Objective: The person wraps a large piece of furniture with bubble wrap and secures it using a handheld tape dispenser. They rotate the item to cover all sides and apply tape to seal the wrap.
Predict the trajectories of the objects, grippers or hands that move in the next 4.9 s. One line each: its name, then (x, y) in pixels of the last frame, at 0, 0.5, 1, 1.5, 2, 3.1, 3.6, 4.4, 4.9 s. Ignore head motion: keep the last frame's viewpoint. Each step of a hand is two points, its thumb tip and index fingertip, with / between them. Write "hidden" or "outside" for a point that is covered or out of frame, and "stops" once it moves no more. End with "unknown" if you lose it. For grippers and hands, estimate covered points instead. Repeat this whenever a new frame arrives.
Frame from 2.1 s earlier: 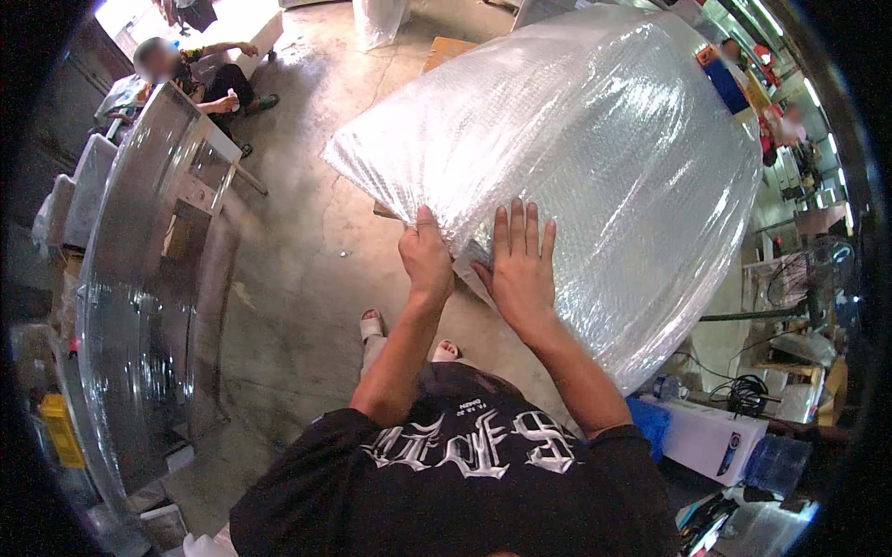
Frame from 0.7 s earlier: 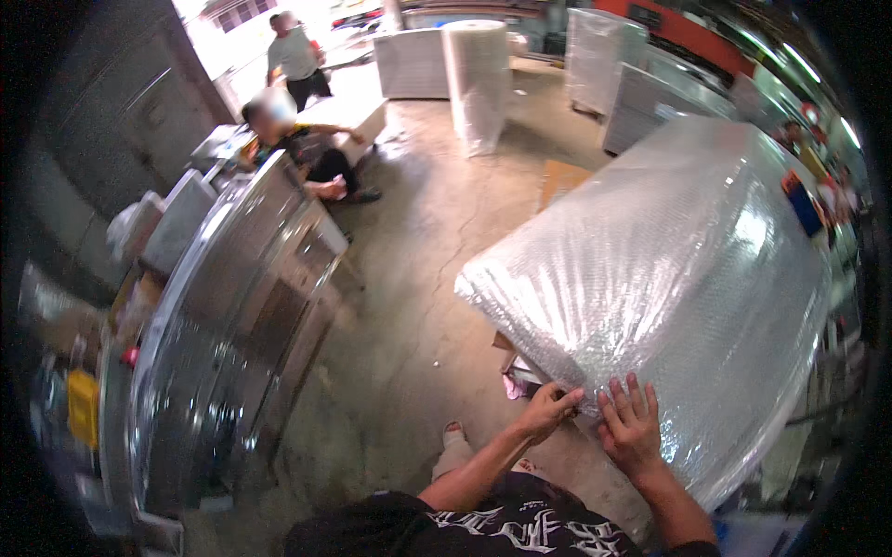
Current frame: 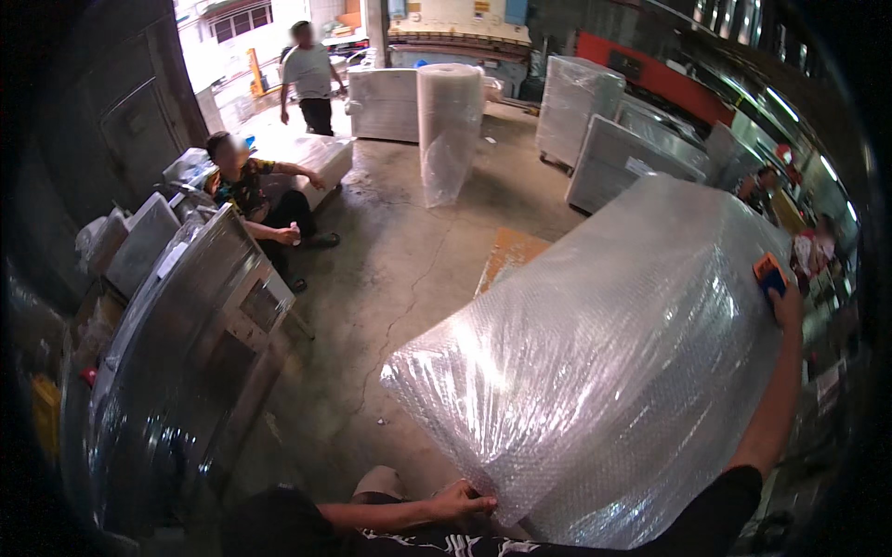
blue and orange tape dispenser: (769, 276) (595, 530) (484, 507) (492, 535) (495, 548) outside outside (443, 531) (484, 545)
left hand: (495, 496)/(492, 508) (500, 505)/(498, 504) (489, 516)/(500, 512) (502, 521)/(511, 518) (463, 504)/(501, 516) (508, 538)/(532, 548) (471, 551)/(485, 546) (475, 508)/(478, 509) (508, 451)/(508, 448)
right hand: (775, 291)/(788, 280) (569, 545)/(619, 537) (478, 506)/(494, 537) (493, 534)/(510, 544) (485, 535)/(507, 552) outside (431, 556)/outside (444, 534)/(473, 535) (471, 542)/outside

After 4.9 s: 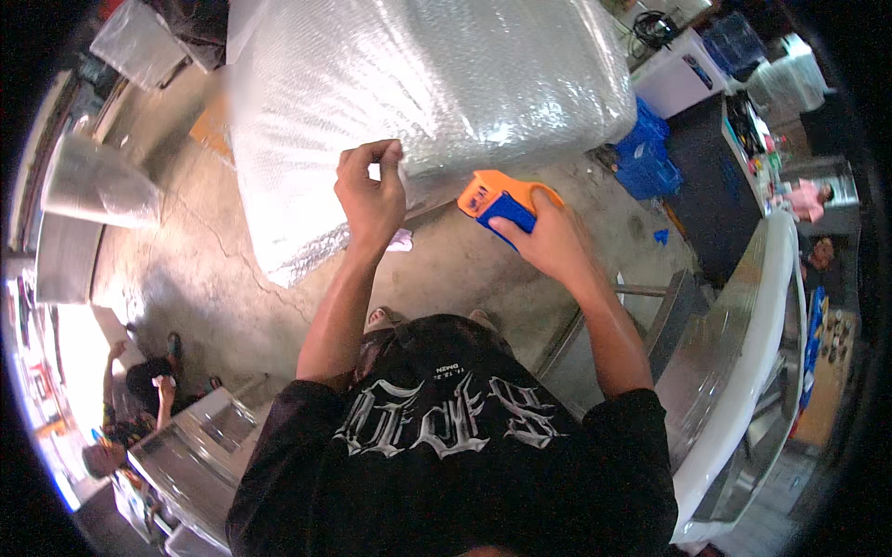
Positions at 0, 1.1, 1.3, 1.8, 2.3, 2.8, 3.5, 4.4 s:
blue and orange tape dispenser: (505, 205) (537, 269) (536, 283) (481, 212) (538, 182) (540, 178) (519, 265) (512, 178)
left hand: (394, 147)/(392, 147) (500, 183)/(520, 167) (537, 213)/(541, 182) (435, 169)/(441, 174) (420, 128)/(395, 82) (482, 178)/(507, 153) (550, 228)/(532, 214) (514, 104)/(507, 103)
right hand: (498, 223)/(532, 205) (545, 254)/(532, 268) (532, 277)/(529, 286) (479, 232)/(502, 199) (529, 186)/(553, 180) (540, 176)/(551, 186) (518, 269)/(516, 266) (517, 173)/(504, 189)

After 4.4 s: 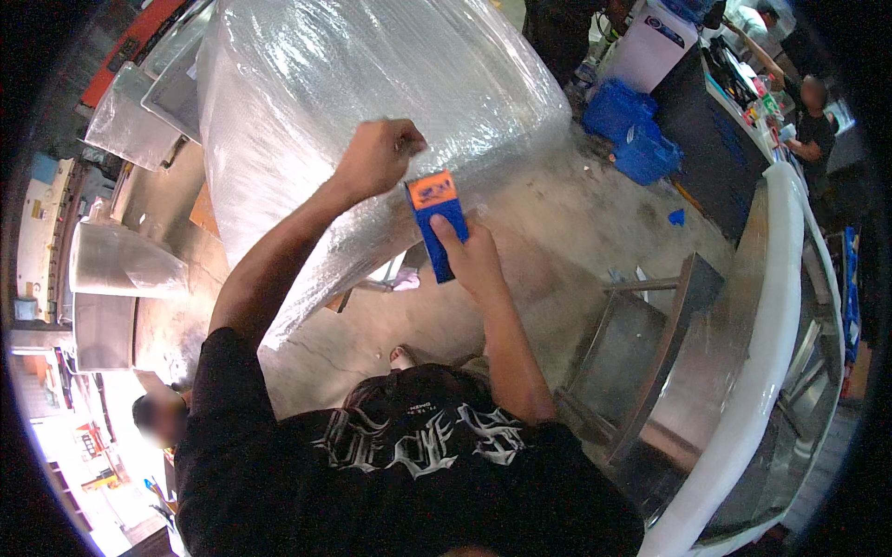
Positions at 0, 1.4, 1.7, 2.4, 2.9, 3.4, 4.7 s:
blue and orange tape dispenser: (439, 221) (450, 345) (372, 318) (401, 279) (395, 299) (446, 291) (377, 308)
left hand: (420, 148)/(416, 147) (371, 305)/(383, 300) (324, 302)/(334, 299) (343, 299)/(355, 299) (369, 292)/(380, 263) (362, 285)/(378, 259) (340, 335)/(340, 324)
right hand: (435, 218)/(440, 232) (442, 339)/(453, 343) (366, 325)/(384, 316) (392, 278)/(413, 276) (389, 277)/(393, 300) (405, 291)/(424, 279) (365, 305)/(391, 312)

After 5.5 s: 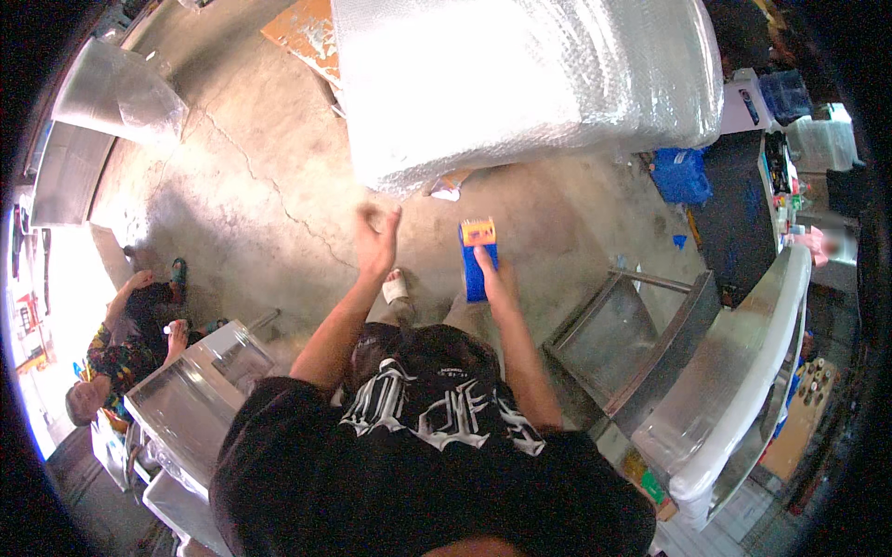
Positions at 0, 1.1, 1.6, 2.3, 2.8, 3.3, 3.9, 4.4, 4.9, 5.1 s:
blue and orange tape dispenser: (479, 256) (422, 202) (414, 209) (446, 278) (655, 160) (625, 31) outside (644, 15) (663, 31) (701, 41)
left hand: (408, 211)/(376, 204) (384, 183)/(345, 152) (377, 196)/(406, 181) (410, 204)/(421, 190) (625, 129)/(621, 124) (554, 8)/(570, 13) outside/(454, 6) (542, 12)/outside (642, 60)/(628, 9) (646, 61)/(630, 16)
right hand: (478, 249)/(474, 259) (419, 201)/(425, 200) (409, 202)/(418, 216) (455, 261)/(438, 266) (670, 178)/(659, 151) (646, 37)/(626, 26) outside/(640, 3) (644, 10)/(658, 18) (664, 31)/(674, 33) (693, 39)/(709, 39)

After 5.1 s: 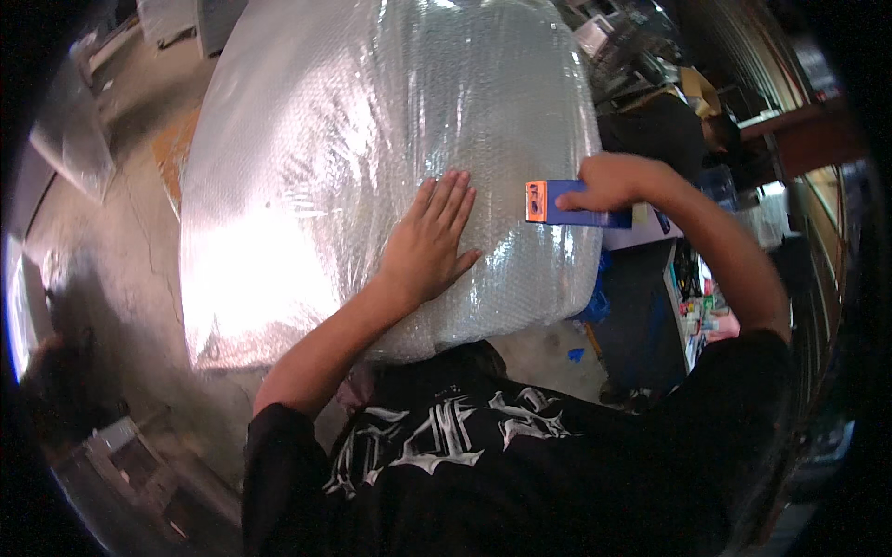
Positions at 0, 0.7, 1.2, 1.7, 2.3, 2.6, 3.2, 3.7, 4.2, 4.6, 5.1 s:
blue and orange tape dispenser: (571, 203) (613, 221) (618, 282) (602, 232) (622, 228) (603, 226) (570, 201) (579, 203) (581, 213) (509, 225) (497, 235)
left hand: (479, 248)/(468, 186) (492, 249)/(458, 182) (536, 196)/(507, 151) (553, 204)/(546, 165) (631, 216)/(621, 212) (581, 210)/(574, 207) (535, 230)/(531, 217) (551, 236)/(533, 234) (540, 228)/(525, 237) (543, 229)/(530, 218) (512, 247)/(509, 217)
right hand: (556, 207)/(587, 195) (620, 232)/(633, 215) (625, 285)/(616, 284) (608, 231)/(597, 238) (633, 238)/(617, 218) (618, 234)/(597, 216) (576, 204)/(573, 190) (588, 205)/(580, 201) (593, 214)/(578, 215) (519, 224)/(504, 225) (500, 229)/(494, 218)

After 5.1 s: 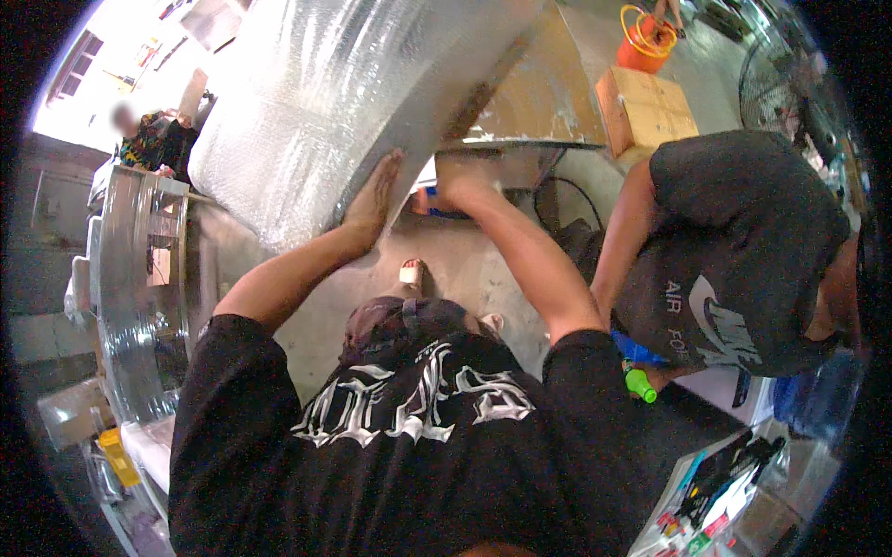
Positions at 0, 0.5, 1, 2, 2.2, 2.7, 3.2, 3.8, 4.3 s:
blue and orange tape dispenser: (435, 202) (462, 297) (461, 300) (489, 257) (517, 252) (594, 257) (657, 234) (638, 123) (636, 20)
left hand: (387, 199)/(405, 165) (399, 205)/(408, 171) (406, 257)/(402, 227) (197, 338)/(259, 355) (250, 319)/(340, 310) (540, 138)/(562, 130) (622, 171)/(604, 181) (616, 74)/(613, 85) outside
right hand: (435, 195)/(451, 186) (452, 294)/(461, 298) (455, 293)/(470, 296) (485, 243)/(493, 260) (539, 242)/(532, 252) (600, 245)/(592, 257) (651, 204)/(644, 215) (623, 109)/(626, 121) (618, 12)/(615, 19)

